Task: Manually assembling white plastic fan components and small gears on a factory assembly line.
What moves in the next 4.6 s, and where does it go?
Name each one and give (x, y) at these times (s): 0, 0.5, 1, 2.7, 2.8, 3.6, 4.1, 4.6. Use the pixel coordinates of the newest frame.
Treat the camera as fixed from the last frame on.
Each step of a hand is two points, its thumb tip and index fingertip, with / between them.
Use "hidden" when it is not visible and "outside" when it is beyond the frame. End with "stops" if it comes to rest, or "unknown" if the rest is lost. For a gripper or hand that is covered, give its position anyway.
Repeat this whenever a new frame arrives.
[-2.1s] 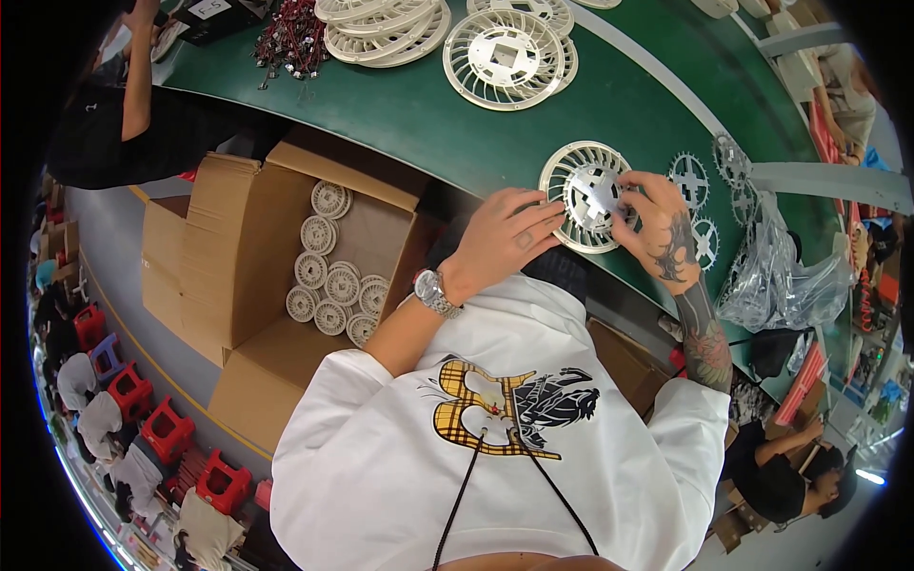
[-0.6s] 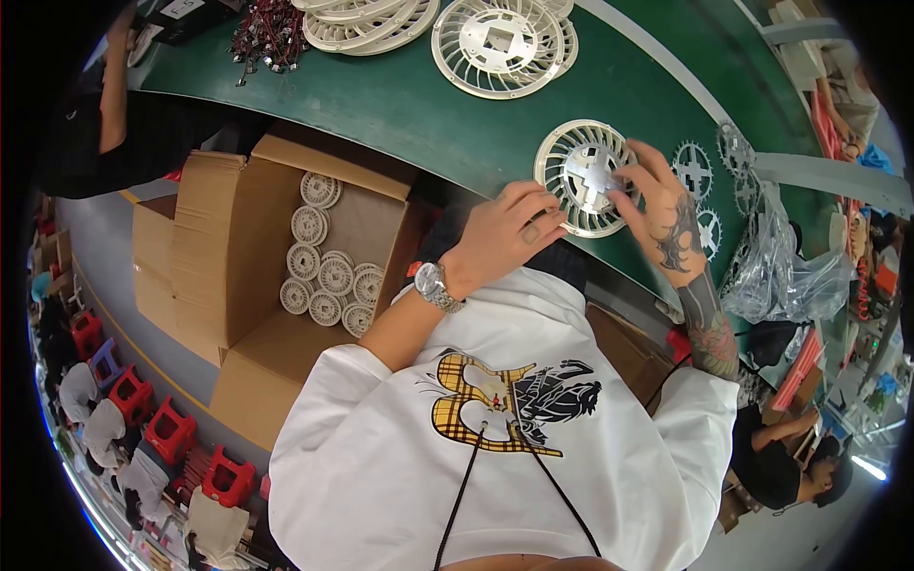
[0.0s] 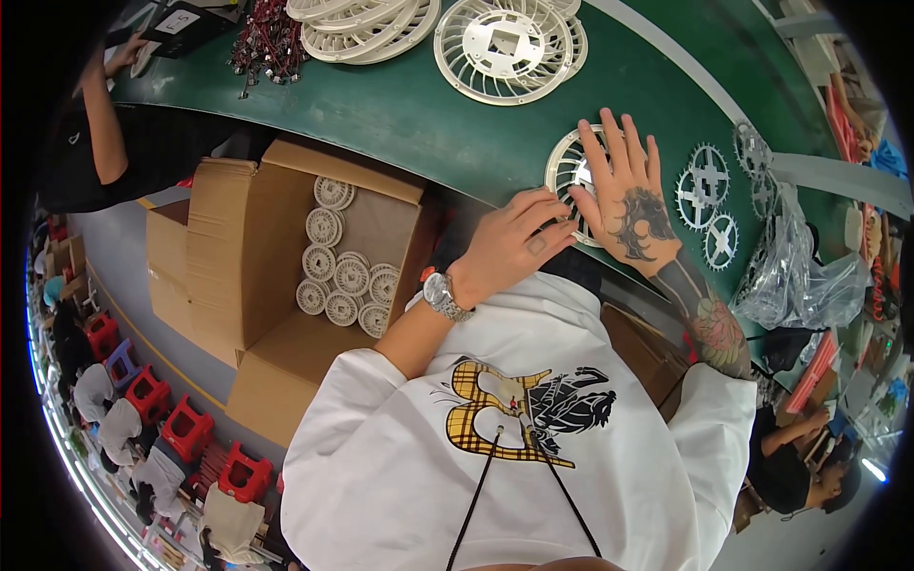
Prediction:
right hand: (580, 187)/(585, 123) (632, 215)/(636, 181) (633, 206)/(637, 189) (634, 206)/(638, 186) (634, 206)/(637, 185) (594, 218)/(591, 151) unknown

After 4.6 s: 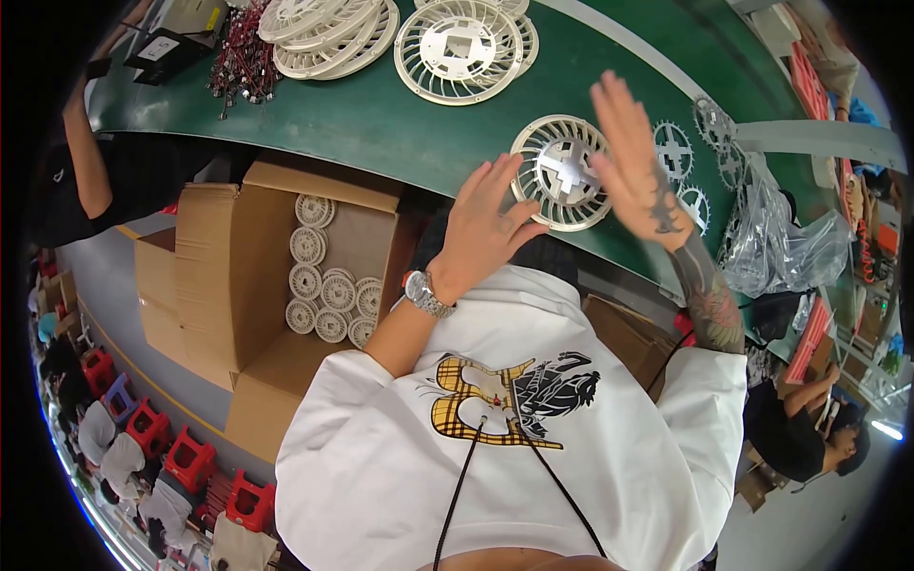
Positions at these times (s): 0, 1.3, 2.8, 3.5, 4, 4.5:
white round fan grille: (561, 173) (561, 173) (562, 175) (562, 178) (566, 184) (583, 22)
left hand: (542, 230)/(532, 207) (541, 234)/(536, 209) (554, 224)/(542, 199) (549, 235)/(541, 209) (518, 206)/(512, 184) (459, 123)/(457, 79)
right hand: (589, 161)/(583, 94) (548, 193)/(574, 111) (536, 146)/(541, 92) (530, 162)/(539, 94) (520, 173)/(542, 106) (548, 14)/outside

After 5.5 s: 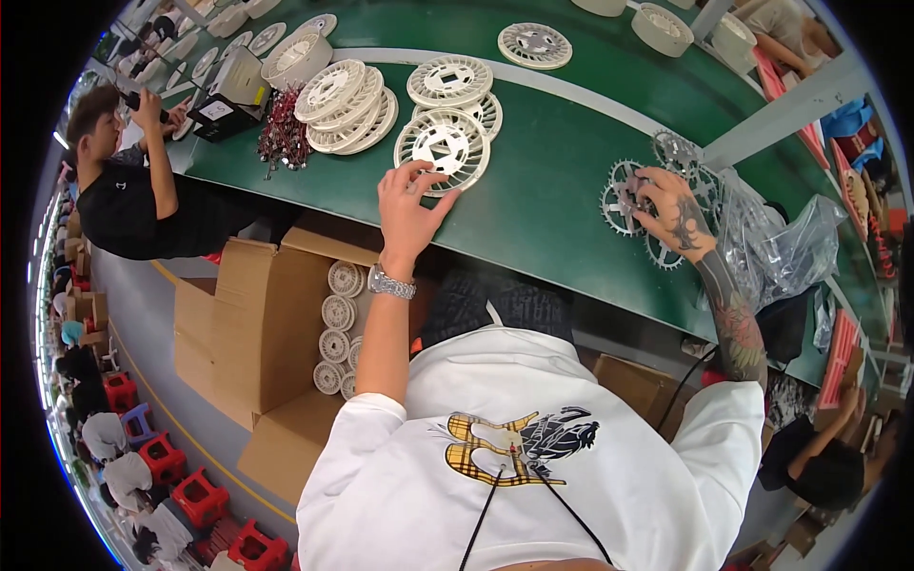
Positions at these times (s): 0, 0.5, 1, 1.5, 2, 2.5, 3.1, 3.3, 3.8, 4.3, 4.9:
white round fan grille: (441, 151) (491, 205) (482, 210) (468, 213) (484, 207) (470, 207) (456, 194) (454, 195) (448, 184) (549, 69) (469, 44)
white round fan grille: (450, 81) (450, 81) (450, 81) (450, 81) (450, 81) (450, 81) (450, 81) (450, 81) (450, 81) (445, 86) (505, 214)
silver toothed gear plate: (630, 187) (631, 155) (561, 171) (563, 173) (500, 198) (474, 203) (459, 192) (456, 193) (446, 181) (550, 66) (468, 41)
left hand: (452, 192)/(443, 178) (496, 247)/(495, 234) (480, 260)/(483, 242) (483, 264)/(485, 242) (510, 269)/(511, 245) (506, 267)/(505, 246) (503, 268)/(502, 253) (501, 266)/(498, 252) (499, 266)/(491, 248) (470, 144)/(454, 95) (514, 271)/(524, 252)
right hand: (641, 215)/(647, 203) (651, 145)/(653, 139) (596, 161)/(594, 144) (607, 183)/(606, 171) (570, 214)/(568, 202) (557, 221)/(550, 207) (550, 222)/(546, 208) (547, 224)/(545, 211) (539, 232)/(536, 197) (564, 85)/(582, 60) (596, 149)/(597, 131)

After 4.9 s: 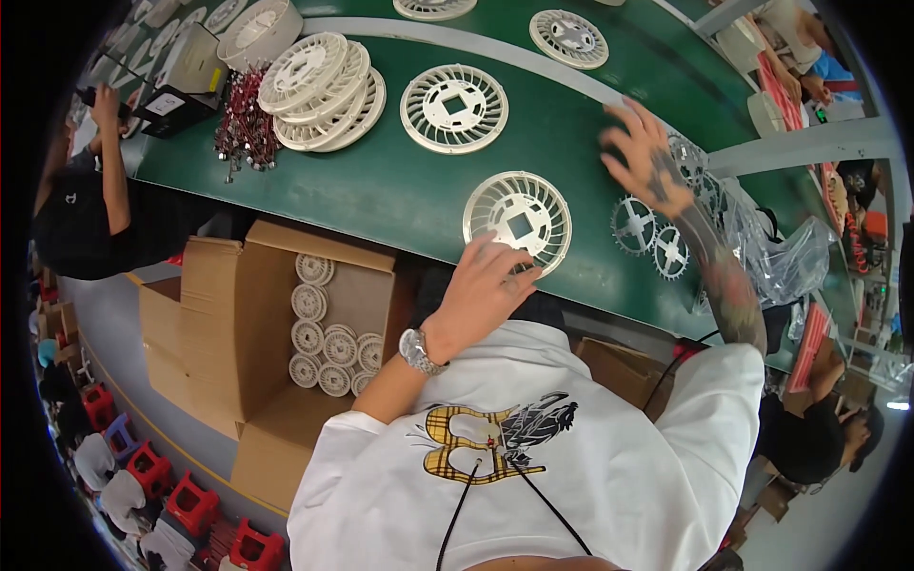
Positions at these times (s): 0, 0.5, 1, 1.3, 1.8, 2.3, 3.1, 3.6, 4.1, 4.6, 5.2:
white round fan grille: (517, 224) (523, 230) (524, 237) (531, 245) (542, 243) (533, 235) (529, 234) (524, 235) (607, 101) (602, 52) (558, 47)
white round fan grille: (454, 108) (454, 108) (454, 108) (454, 108) (454, 108) (454, 108) (454, 108) (454, 108) (454, 108) (473, 137) (497, 167)
silver toothed gear plate: (634, 224) (635, 226) (601, 198) (602, 201) (610, 194) (542, 232) (534, 232) (529, 233) (607, 97) (603, 49) (583, 46)
left hand: (524, 285)/(536, 266) (523, 270)/(526, 249) (520, 267)/(521, 242) (510, 280)/(515, 253) (511, 276)/(523, 253) (522, 274)/(526, 254) (518, 273)/(510, 259) (518, 276)/(509, 261) (487, 207)/(471, 168) (483, 201)/(478, 164) (464, 213)/(486, 182)
right hand: (611, 153)/(614, 134) (632, 247)/(637, 239) (628, 184)/(634, 179) (620, 204)/(626, 193) (629, 194)/(635, 186) (574, 226)/(576, 212) (562, 230)/(565, 219) (562, 232)/(562, 211) (601, 103)/(612, 70) (614, 62)/(624, 41) (684, 267)/(689, 258)

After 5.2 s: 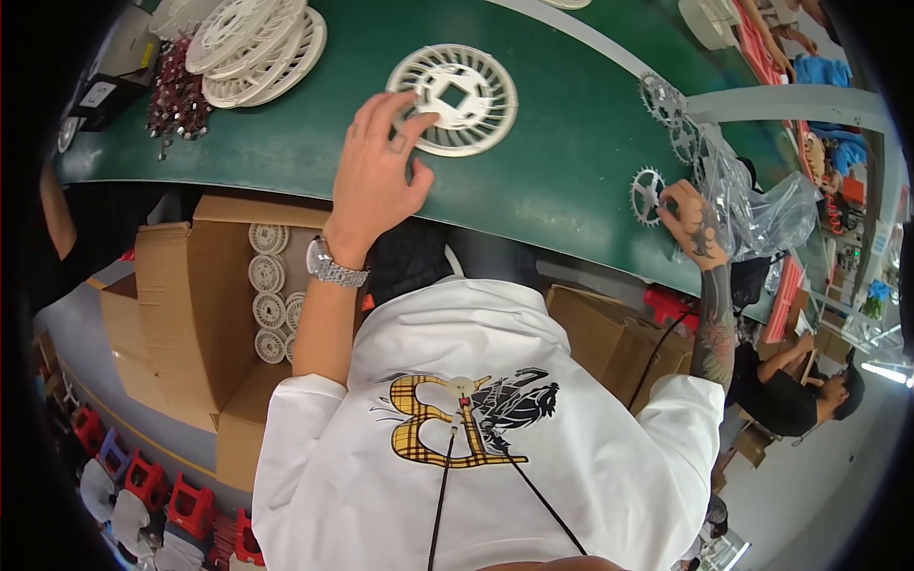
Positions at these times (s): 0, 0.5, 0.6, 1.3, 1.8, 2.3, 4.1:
white round fan grille: (453, 98) (484, 129) (484, 131) (478, 138) (477, 140) (474, 144) outside
silver toothed gear plate: (648, 196) (583, 138) (543, 134) (487, 132) (488, 137) (483, 138) outside
left hand: (417, 156)/(440, 118) (443, 180)/(459, 158) (445, 173)/(459, 153) (452, 179)/(458, 162) (455, 180)/(462, 165) (458, 182)/(463, 166) (392, 133)/(390, 107)
right hand: (663, 210)/(668, 202) (606, 153)/(611, 139) (573, 142)/(578, 126) (522, 136)/(527, 120) (526, 139)/(530, 123) (522, 139)/(526, 123) (632, 95)/(645, 69)

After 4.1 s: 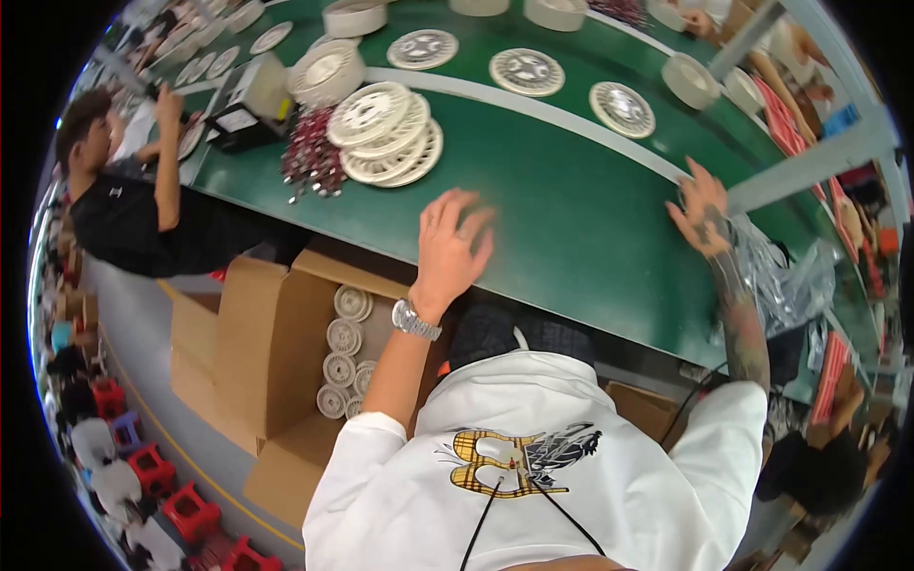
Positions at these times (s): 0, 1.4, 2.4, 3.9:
white round fan grille: (368, 113) (535, 228) (545, 228) (556, 246)
silver toothed gear plate: hidden (623, 242) (613, 220) (560, 246)
left hand: (488, 229)/(488, 209) (529, 275)/(535, 251) (526, 270)/(529, 248) (536, 289)/(522, 253)
right hand: (673, 201)/(682, 176) (642, 239)/(638, 227) (631, 230)/(634, 220) (584, 248)/(576, 236)

